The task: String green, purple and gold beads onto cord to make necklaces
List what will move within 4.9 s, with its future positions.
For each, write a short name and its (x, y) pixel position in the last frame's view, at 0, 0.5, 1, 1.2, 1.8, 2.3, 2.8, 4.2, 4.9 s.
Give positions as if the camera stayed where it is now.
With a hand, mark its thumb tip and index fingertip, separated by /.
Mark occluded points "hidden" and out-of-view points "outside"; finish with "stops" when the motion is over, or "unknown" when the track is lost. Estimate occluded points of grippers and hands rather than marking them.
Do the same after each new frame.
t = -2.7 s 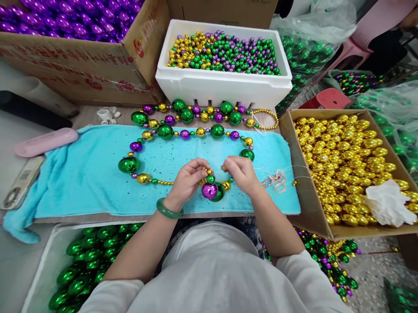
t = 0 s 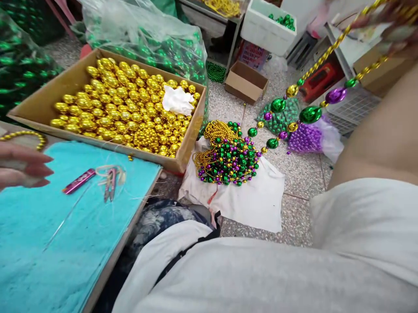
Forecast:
long beading needle: (57, 230) (57, 230) (57, 230) (57, 230) (57, 230) outside outside outside outside

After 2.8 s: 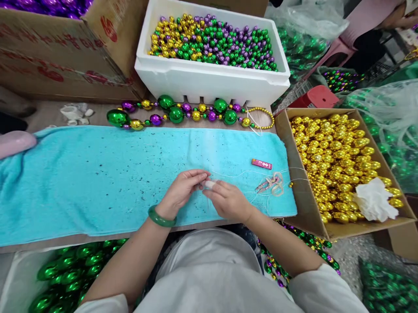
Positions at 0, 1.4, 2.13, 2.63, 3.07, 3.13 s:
long beading needle: (206, 182) (228, 174) (229, 173) (227, 173) (220, 166) (218, 162)
thin white cord: (225, 177) (235, 173) (235, 172) (234, 171) (258, 159) (275, 153)
left hand: (209, 175)/(209, 175) (225, 180)/(226, 176) (226, 180)/(228, 176) (225, 180)/(230, 175) (216, 175)/(219, 170) (214, 172)/(217, 167)
right hand: (211, 195)/(201, 193) (237, 166)/(239, 168) (239, 166)/(242, 168) (236, 163)/(236, 164) (306, 140)/(302, 144) (341, 134)/(335, 139)

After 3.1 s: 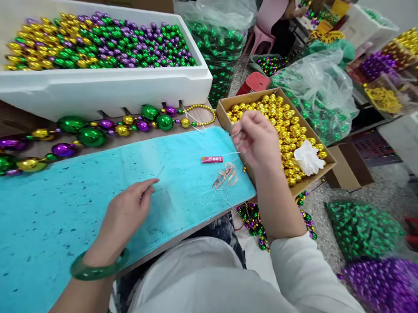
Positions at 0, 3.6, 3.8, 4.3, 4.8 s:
small pink scissors with loop: (225, 177) (243, 170) (237, 175) (235, 172) (232, 176)
long beading needle: (159, 175) hidden hidden (136, 177) (150, 179)
thin white cord: (202, 150) hidden hidden (171, 128) (214, 184)
right hand: (239, 117)/(239, 122) (246, 162)/(240, 162) (243, 174)/(239, 174) (241, 174)/(239, 174) (229, 205)/(229, 205)

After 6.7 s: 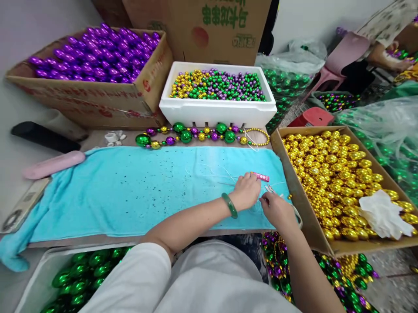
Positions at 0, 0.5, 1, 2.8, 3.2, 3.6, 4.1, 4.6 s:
handful of gold beads: hidden hidden hidden hidden hidden (352, 169) (357, 173) (332, 173)
left hand: (258, 192)/(257, 186) (184, 213)/(188, 203) (170, 223)/(171, 209) unknown
right hand: (262, 198)/(263, 201) (230, 190)/(229, 191) (203, 172)/(202, 174) (310, 165)/(315, 161) (310, 164)/(309, 160) (358, 161)/(353, 159) (370, 165)/(362, 165) (340, 163)/(340, 163)

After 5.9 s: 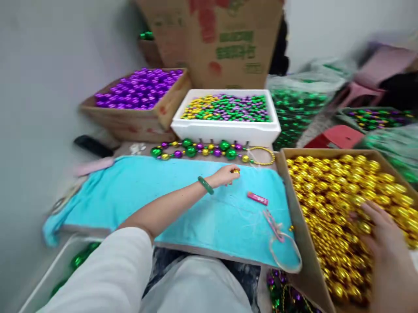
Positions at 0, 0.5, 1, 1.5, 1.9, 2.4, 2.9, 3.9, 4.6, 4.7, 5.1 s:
handful of gold beads: (361, 216) (198, 172) (174, 164) (175, 168) stops
handful of gold beads: (235, 171) (162, 170) (172, 164) (165, 169) stops
left hand: (238, 177)/(240, 173) (164, 173)/(166, 167) (169, 169)/(173, 160) (161, 172)/(159, 158) (70, 205)/(69, 200) (129, 291)/(125, 274) (140, 272)/(136, 264) (157, 167)/(151, 166) (76, 273)/(71, 272) (101, 263)/(88, 260) (111, 249)/(99, 248)
right hand: (350, 222)/(357, 205) (191, 174)/(196, 168) (170, 166)/(176, 159) (181, 158)/(186, 160) (178, 173)/(182, 172) (113, 219)/(115, 215) (99, 244)/(101, 244) (170, 193)/(171, 193) (158, 195)/(163, 190) (153, 197)/(159, 191) (151, 201)/(156, 195)

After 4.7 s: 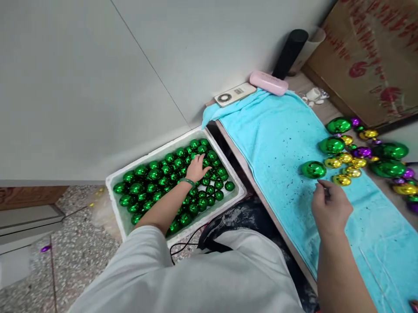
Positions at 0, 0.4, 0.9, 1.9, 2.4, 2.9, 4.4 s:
large green bead: hidden (213, 156) (266, 153) (311, 144) stops
large green bead: hidden hidden (247, 156) (289, 138) stops
large green bead: hidden hidden hidden hidden hidden (206, 146) (283, 156)
left hand: (210, 167)/(204, 155) (215, 161)/(209, 151) (264, 164)/(270, 140) unknown
right hand: (316, 185)/(316, 180) (314, 189)/(314, 183) (327, 193)/(322, 188) (337, 203)/(329, 197) (331, 190)/(326, 184) (352, 203)/(344, 196) (346, 189)/(351, 185)

